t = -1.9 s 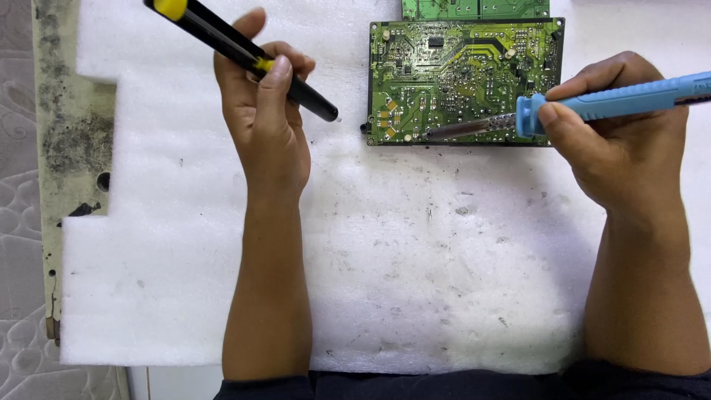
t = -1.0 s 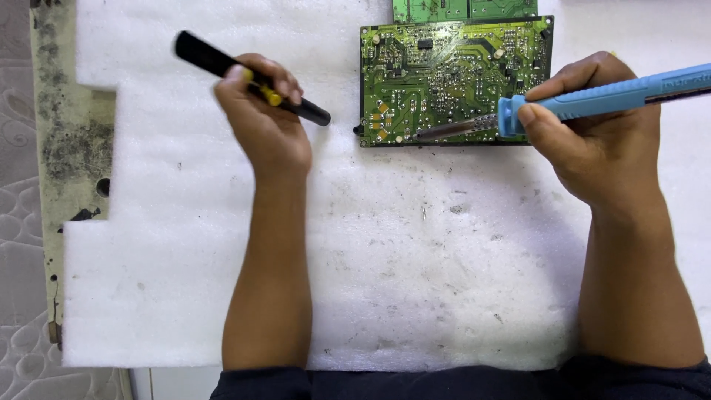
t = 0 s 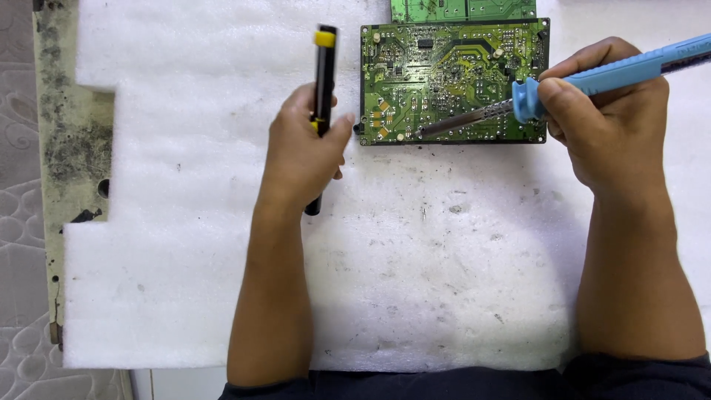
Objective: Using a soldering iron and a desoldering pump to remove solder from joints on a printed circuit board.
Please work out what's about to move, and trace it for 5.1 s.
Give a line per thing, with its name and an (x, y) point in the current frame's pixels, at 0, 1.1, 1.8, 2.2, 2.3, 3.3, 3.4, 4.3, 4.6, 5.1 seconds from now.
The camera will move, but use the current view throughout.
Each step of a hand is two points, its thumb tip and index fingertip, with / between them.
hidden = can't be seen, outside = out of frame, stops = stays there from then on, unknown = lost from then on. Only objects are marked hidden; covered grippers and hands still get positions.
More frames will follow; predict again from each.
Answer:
black and yellow desoldering pump: (321, 120) (347, 124) (347, 126) (240, 74) (241, 64) (295, 70) (297, 71) (390, 18) (411, 15) (384, 14)
blue soldering iron: (572, 88) (565, 87) (565, 90) (567, 89) (568, 89) (568, 92) (568, 93) (566, 107) (558, 108) (560, 112)
left hand: (350, 114)/(338, 107) (363, 149)/(357, 136) (365, 148)/(359, 135) (201, 56)/(246, 12) (218, 34)/(224, 14) (316, 64)/(303, 24) (288, 65)/(313, 42) outside/(419, 36) outside/(417, 28) outside/(381, 8)
right hand: (542, 82)/(552, 81) (522, 84)/(535, 82) (522, 83)/(535, 85) (528, 95)/(544, 79) (528, 95)/(541, 82) (530, 97)/(539, 83) (531, 100)/(546, 84) (522, 120)/(534, 97) stops

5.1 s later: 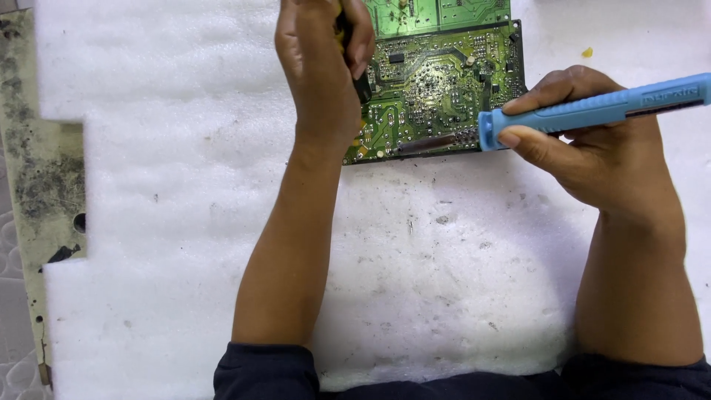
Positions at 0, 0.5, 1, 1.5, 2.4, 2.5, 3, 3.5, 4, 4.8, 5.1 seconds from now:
black and yellow desoldering pump: (348, 39) (346, 42) (300, 37) (376, 22) (308, 28) (301, 35) (253, 44) (198, 41) (206, 32) (456, 126) (467, 122)
blue soldering iron: (541, 121) (541, 117) (539, 119) (544, 121) (544, 120) (543, 121) (551, 99) (556, 38) outside (664, 33) (664, 33)
left hand: outside/(346, 31) outside/(375, 21) outside/(314, 14) outside outside/(336, 26) outside/(327, 28) (278, 41)/outside (183, 24)/outside (238, 46)/outside (476, 150)/(472, 123) (482, 133)/(482, 130)
right hand: (502, 133)/(514, 110) (501, 130)/(512, 108) (504, 133)/(513, 110) (505, 136)/(514, 112) (505, 134)/(513, 113) (505, 134)/(514, 113) (514, 106)/(523, 92) (588, 21)/(568, 43) (682, 15)/(637, 7) (538, 39)/(535, 12) (544, 23)/(542, 63)

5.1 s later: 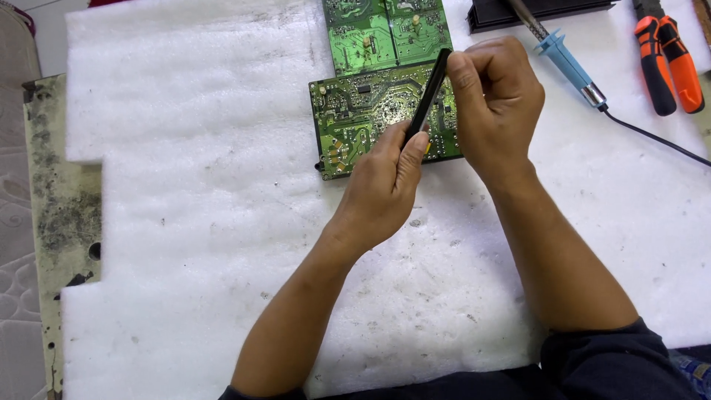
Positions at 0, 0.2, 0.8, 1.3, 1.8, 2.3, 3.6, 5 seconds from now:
black and yellow desoldering pump: (414, 131) (404, 120) (406, 129) (404, 129) (405, 126) (416, 130) (430, 115) (405, 106)
left hand: (423, 137)/(431, 138) (413, 125)/(422, 129) (418, 125)/(420, 123) (417, 127)/(411, 112) (418, 125)/(424, 138) (415, 126)/(438, 136) (419, 140)/(431, 111) (406, 124)/(418, 131)
right hand: (456, 54)/(462, 83) (422, 82)/(430, 115) (442, 57)/(446, 88) (424, 93)/(441, 123) (434, 90)/(436, 110) (456, 49)/(448, 45) (471, 59)/(481, 34) (415, 110)/(427, 108)

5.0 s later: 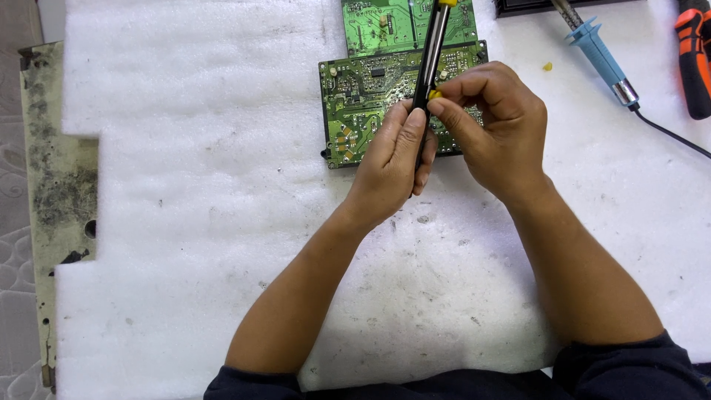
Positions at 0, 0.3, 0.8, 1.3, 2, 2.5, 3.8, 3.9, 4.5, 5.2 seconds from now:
black and yellow desoldering pump: (422, 94) (386, 71) (332, 61) (365, 70) (324, 105) (312, 103) (340, 86) (358, 81) (449, 133) (435, 112)
left hand: (422, 115)/(434, 123) (377, 92)/(416, 86) (338, 81)/(359, 65) (366, 98)/(401, 69) (353, 77)/(356, 110) (321, 92)/(351, 103) (374, 90)/(385, 69) (384, 102)/(399, 74) (466, 156)/(449, 146) (446, 114)/(451, 112)
right hand: (432, 99)/(446, 98) (441, 94)/(455, 92) (390, 160)/(387, 142) (407, 185)/(369, 207) (375, 196)/(377, 196) (384, 205)/(353, 219) (375, 193)/(363, 210) (390, 184)/(369, 203) (512, 43)/(509, 30) (456, 66)/(472, 90)

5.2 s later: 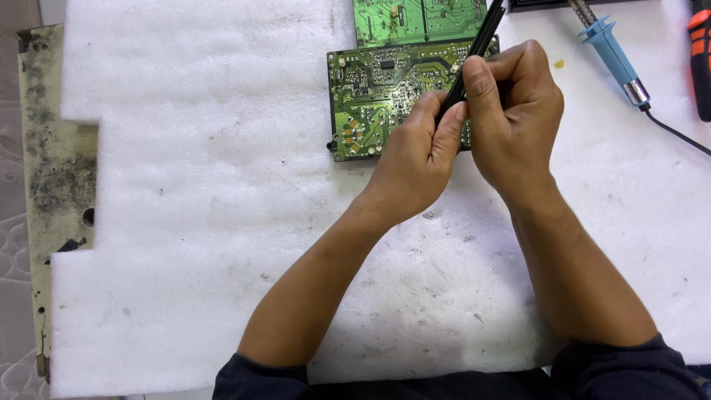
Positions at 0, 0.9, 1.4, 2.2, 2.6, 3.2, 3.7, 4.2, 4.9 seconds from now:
black and yellow desoldering pump: (450, 106) (363, 38) (303, 41) (275, 49) (238, 65) (241, 106) (251, 96) (273, 95) (259, 98)
blue soldering iron: (604, 41) (604, 41) (617, 32) (640, 16) (605, 45) (528, 96) (467, 88) (462, 88) (456, 117)
left hand: (462, 108)/(465, 107) (381, 71)/(378, 20) (326, 56)/(325, 12) (259, 44)/(317, 39) (210, 39)/(270, 55) (241, 92)/(273, 94) (246, 89)/(289, 89) (274, 92)/(315, 94) (264, 95)/(300, 84)
right hand: (474, 59)/(489, 85) (635, 15)/(614, 26) (651, 31)/(616, 35) (656, 9)/(641, 25) (627, 5)/(594, 30) (539, 79)/(512, 98) (535, 80)/(511, 100) (532, 80)/(509, 100) (518, 108)/(512, 116)

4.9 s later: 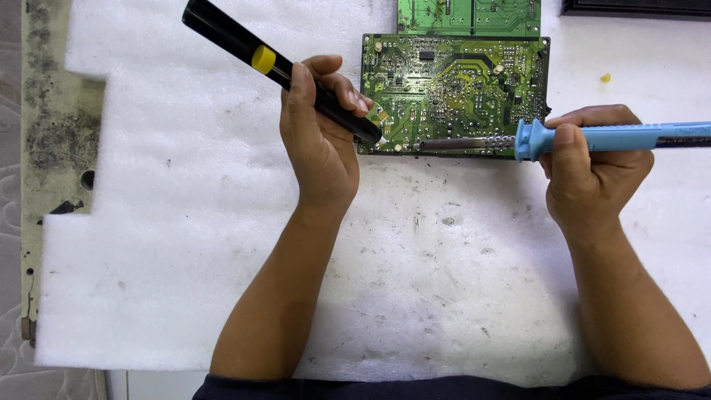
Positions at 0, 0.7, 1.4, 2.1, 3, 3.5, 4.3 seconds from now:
black and yellow desoldering pump: (291, 78) (290, 76) (296, 76) (318, 83) (336, 91) (337, 91) (344, 93)
left hand: (297, 75)/(336, 66) (299, 74)/(319, 49) (306, 78)/(326, 50) (341, 93)/(352, 59) (361, 101)/(369, 68) (363, 101)/(372, 66) (370, 105)/(376, 70)
right hand: (564, 120)/(554, 127) (554, 131)/(553, 131) (552, 135)/(552, 129) (551, 129)/(553, 131) (553, 119)/(564, 128) (553, 115)/(565, 125) (558, 109)/(565, 124)

